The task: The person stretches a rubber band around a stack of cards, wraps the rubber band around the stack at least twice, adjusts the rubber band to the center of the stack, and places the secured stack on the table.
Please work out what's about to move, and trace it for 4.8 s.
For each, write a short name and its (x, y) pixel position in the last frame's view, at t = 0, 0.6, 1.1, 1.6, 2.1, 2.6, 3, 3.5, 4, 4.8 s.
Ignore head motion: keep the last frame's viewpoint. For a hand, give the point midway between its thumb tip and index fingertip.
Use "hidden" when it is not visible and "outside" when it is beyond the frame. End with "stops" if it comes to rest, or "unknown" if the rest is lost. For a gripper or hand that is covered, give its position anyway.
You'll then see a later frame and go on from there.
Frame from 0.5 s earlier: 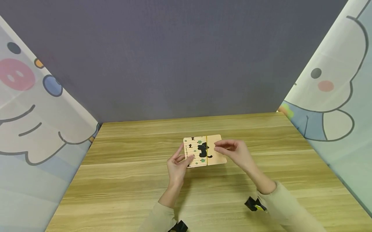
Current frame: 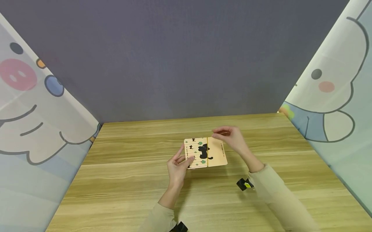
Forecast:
stack of cards with black cat print: (205, 152) (206, 152) (209, 154) (208, 152) (211, 155) (210, 153) (207, 152) (204, 150) (202, 147) (199, 146)
yellow rubber band: (208, 152) (208, 152) (210, 154) (210, 152) (211, 155) (210, 153) (207, 152) (204, 150) (202, 147) (199, 146)
right hand: (213, 135) (210, 139) (207, 141) (210, 139) (208, 142) (212, 135) (222, 132) (226, 143) (219, 145) (214, 145)

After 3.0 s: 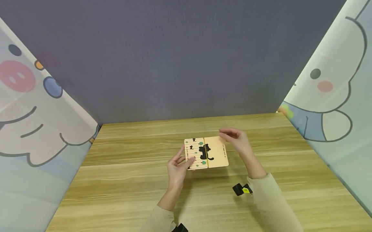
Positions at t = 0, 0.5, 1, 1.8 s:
stack of cards with black cat print: (206, 153) (203, 151) (201, 148) (198, 147)
yellow rubber band: (206, 153) (203, 151) (201, 148) (198, 147)
left hand: (188, 154) (186, 152) (185, 149) (185, 147)
right hand: (220, 133) (225, 143) (218, 146) (213, 145)

